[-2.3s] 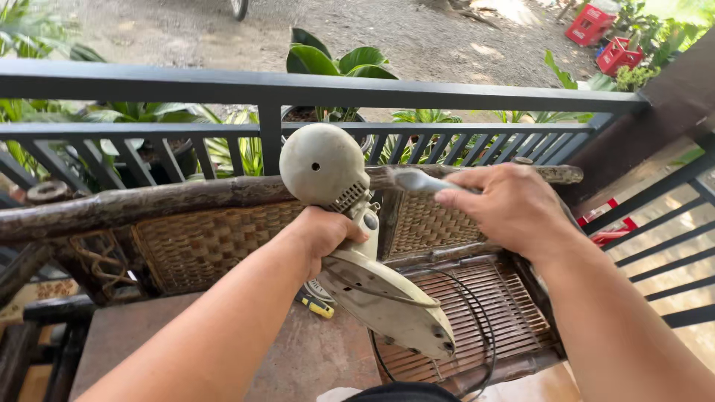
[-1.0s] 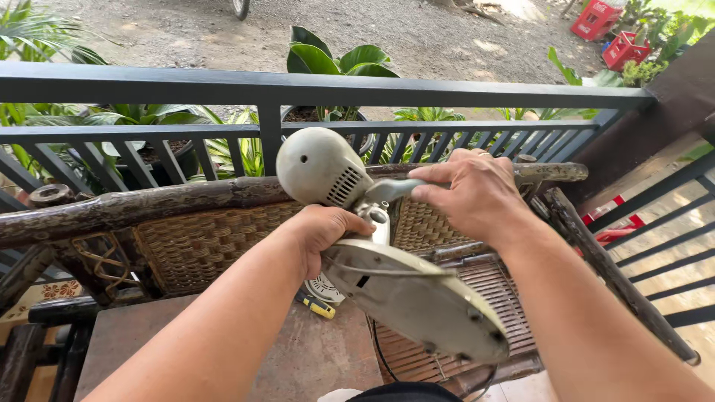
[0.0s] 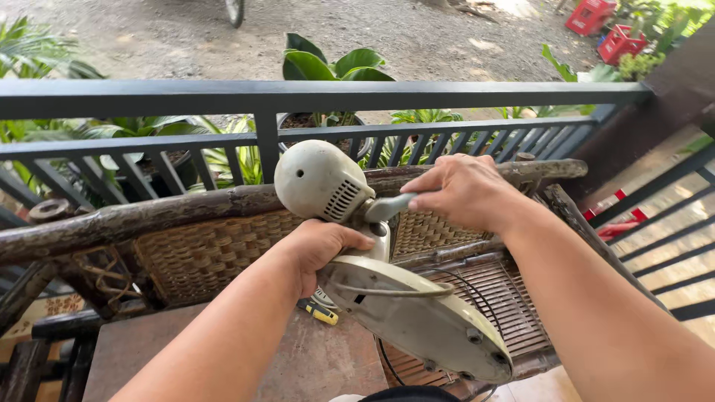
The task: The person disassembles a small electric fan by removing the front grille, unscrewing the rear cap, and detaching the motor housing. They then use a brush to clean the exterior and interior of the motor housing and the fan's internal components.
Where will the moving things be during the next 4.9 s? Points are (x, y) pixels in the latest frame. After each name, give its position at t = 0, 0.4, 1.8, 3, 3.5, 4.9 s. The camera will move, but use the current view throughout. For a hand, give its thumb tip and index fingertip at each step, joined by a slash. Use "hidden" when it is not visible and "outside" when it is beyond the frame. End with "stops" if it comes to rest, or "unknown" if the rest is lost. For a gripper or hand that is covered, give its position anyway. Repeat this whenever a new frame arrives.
cream electric fan body: (366, 255) (363, 252) (356, 239) (354, 242) (352, 242) (361, 259)
pale blue cleaning brush: (399, 203) (434, 185) (421, 169) (424, 179) (411, 203) (378, 193)
left hand: (371, 239)/(371, 243) (370, 243)/(371, 233) (365, 243)/(371, 227) (350, 223)/(358, 236) (340, 217)/(355, 221) (367, 250)/(363, 248)
right hand: (420, 206)/(415, 194) (444, 188)/(444, 181) (436, 173)/(426, 163) (442, 189)/(432, 183) (424, 207)/(415, 202) (403, 198)/(396, 182)

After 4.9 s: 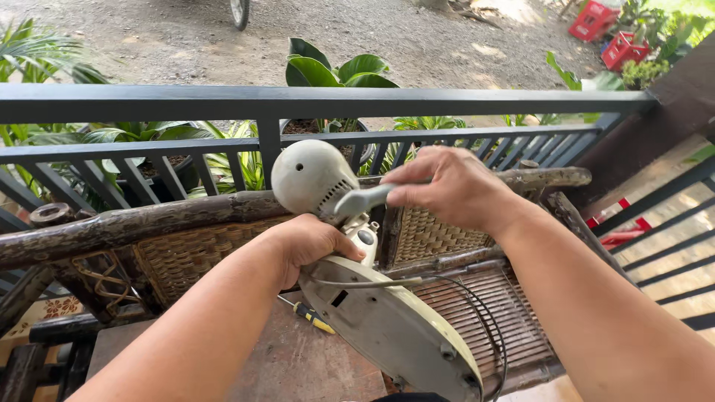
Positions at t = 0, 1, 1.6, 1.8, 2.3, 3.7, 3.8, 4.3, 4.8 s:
cream electric fan body: (357, 262) (355, 273) (357, 272) (358, 271) (348, 265) (358, 216) (368, 221) (353, 233) (347, 253)
pale blue cleaning brush: (374, 197) (346, 222) (377, 220) (373, 195) (392, 206) hidden hidden (461, 170) (344, 198)
left hand: (363, 254)/(360, 252) (358, 253)/(361, 256) (361, 254)/(361, 259) (361, 256)/(358, 260) (354, 258)/(351, 260) (365, 193)/(380, 221) (373, 213)/(389, 213) (365, 221)/(355, 197) (357, 224)/(342, 201)
right hand: (398, 201)/(392, 185) (355, 221)/(360, 209) (386, 222)/(391, 212) (389, 200)/(386, 193) (408, 211)/(406, 207) (425, 171)/(375, 176) (415, 165)/(368, 176) (447, 176)/(438, 180) (360, 215)/(342, 180)

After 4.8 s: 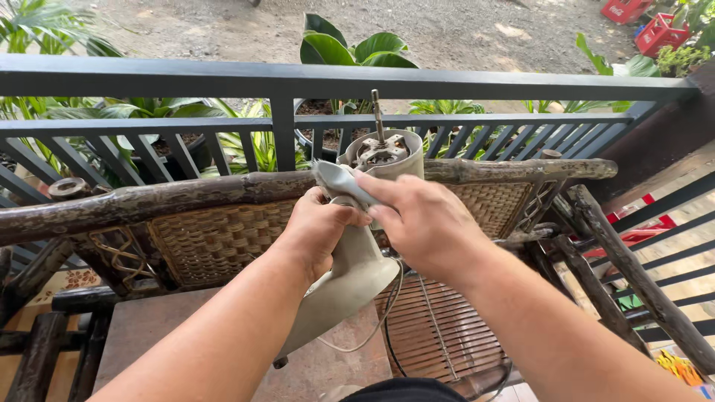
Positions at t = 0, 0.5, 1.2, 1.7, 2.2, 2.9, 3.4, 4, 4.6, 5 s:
cream electric fan body: (357, 246) (357, 245) (349, 240) (341, 246) (334, 249) (324, 250) (338, 261) (324, 264) stops
pale blue cleaning brush: (357, 190) (377, 198) (376, 183) (367, 210) (392, 218) (408, 209) (385, 158) (366, 195) (408, 215) (445, 207)
left hand: (369, 216)/(354, 191) (362, 219)/(349, 193) (315, 170)/(328, 188) (304, 169)/(326, 192) (284, 171)/(317, 187) (280, 192)/(320, 200) (297, 194)/(329, 208) (279, 196)/(309, 206) (282, 197)/(307, 206) (290, 194)/(316, 205)
right hand: (373, 209)/(356, 171) (381, 204)/(369, 180) (399, 208)/(388, 185) (390, 222)/(379, 199) (408, 224)/(401, 209) (425, 216)/(421, 201) (402, 178)/(401, 166) (394, 203)/(390, 197) (428, 216)/(429, 206) (458, 192)/(457, 186)

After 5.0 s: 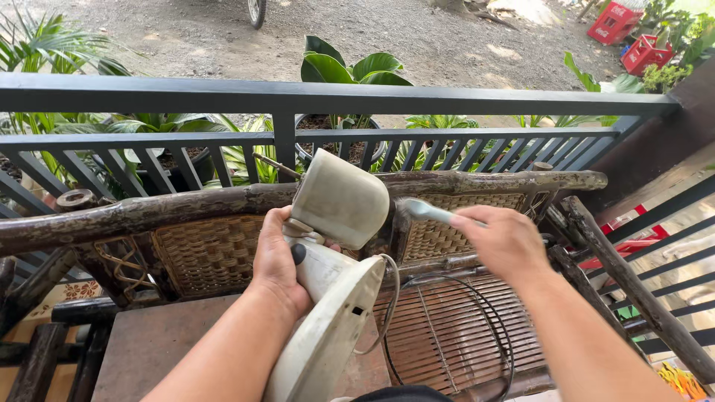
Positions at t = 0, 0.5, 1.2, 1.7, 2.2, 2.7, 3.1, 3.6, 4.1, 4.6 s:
cream electric fan body: (327, 268) (265, 276) outside outside (246, 359) (248, 341) (237, 340) stops
pale blue cleaning brush: (438, 214) (392, 222) (246, 262) (312, 261) (371, 203) (373, 249) (353, 261) (342, 249) (342, 281) (338, 325)
left hand: (290, 204)/(315, 216) (215, 214)/(242, 219) outside (259, 385)/outside (302, 294)/(278, 297) (302, 300)/(282, 299) (298, 309)/(277, 306) (293, 304)/(274, 294) stops
right hand: (449, 199)/(449, 194) (410, 236)/(408, 238) (300, 250)/(274, 249) (334, 253)/(309, 245) (397, 210)/(390, 208) (397, 261)/(392, 250) (362, 247)/(356, 247) (364, 245)/(357, 243) (365, 288)/(360, 277) (353, 338)/(358, 336)

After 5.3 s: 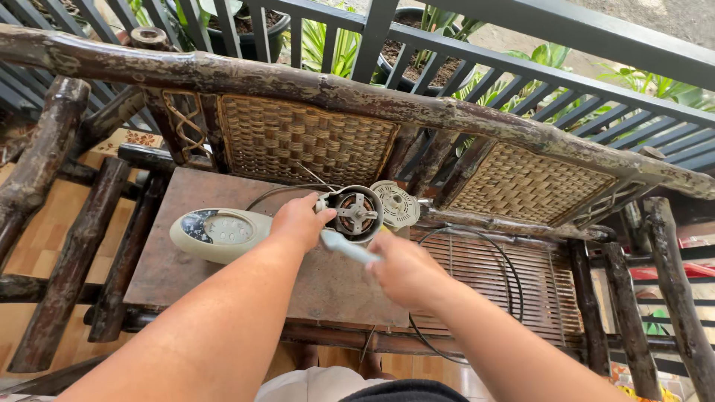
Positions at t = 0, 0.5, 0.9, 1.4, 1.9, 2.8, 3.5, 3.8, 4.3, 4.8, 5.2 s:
pale blue cleaning brush: (352, 250) (356, 224) (353, 232) (354, 215) (359, 236) (389, 236) (401, 194) (361, 195) (374, 197) (368, 212) (346, 242)
left hand: (332, 212)/(315, 200) (321, 203)/(318, 194) (318, 204)/(316, 196) (317, 204)/(315, 197) (317, 202)/(316, 196) (319, 202)/(317, 194) (331, 218)/(313, 194) (328, 219)/(313, 195) (331, 225)/(298, 184) (332, 224)/(317, 187) (325, 228)/(319, 191)
right hand: (371, 268)/(374, 264) (374, 242)/(376, 232) (374, 250)/(376, 243) (366, 235)/(370, 232) (377, 249)/(378, 243) (411, 246)/(411, 239) (423, 201)/(421, 197) (379, 194)/(377, 186) (392, 197)/(391, 190) (385, 204)/(385, 205) (358, 259)/(361, 254)

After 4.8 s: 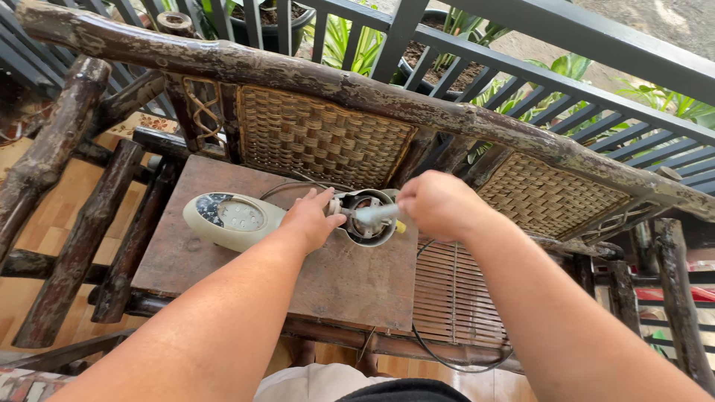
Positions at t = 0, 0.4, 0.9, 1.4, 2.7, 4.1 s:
cream electric fan body: (283, 220) (283, 219) (283, 220) (282, 219) (292, 236) (234, 219)
pale blue cleaning brush: (383, 212) (358, 240) (417, 242) (409, 214) (400, 259) (357, 248)
yellow and black screwdriver: (400, 227) (400, 227) (400, 227) (400, 227) (400, 227) (366, 218)
left hand: (343, 221)/(330, 184) (335, 225)/(331, 188) (330, 237)/(329, 189) (342, 223)/(328, 188) (328, 195)/(321, 205) (202, 157)/(236, 184)
right hand: (401, 206)/(400, 206) (371, 258)/(372, 254) (436, 253)/(429, 241) (428, 229)/(428, 223) (409, 265)/(403, 261) (370, 235)/(365, 228)

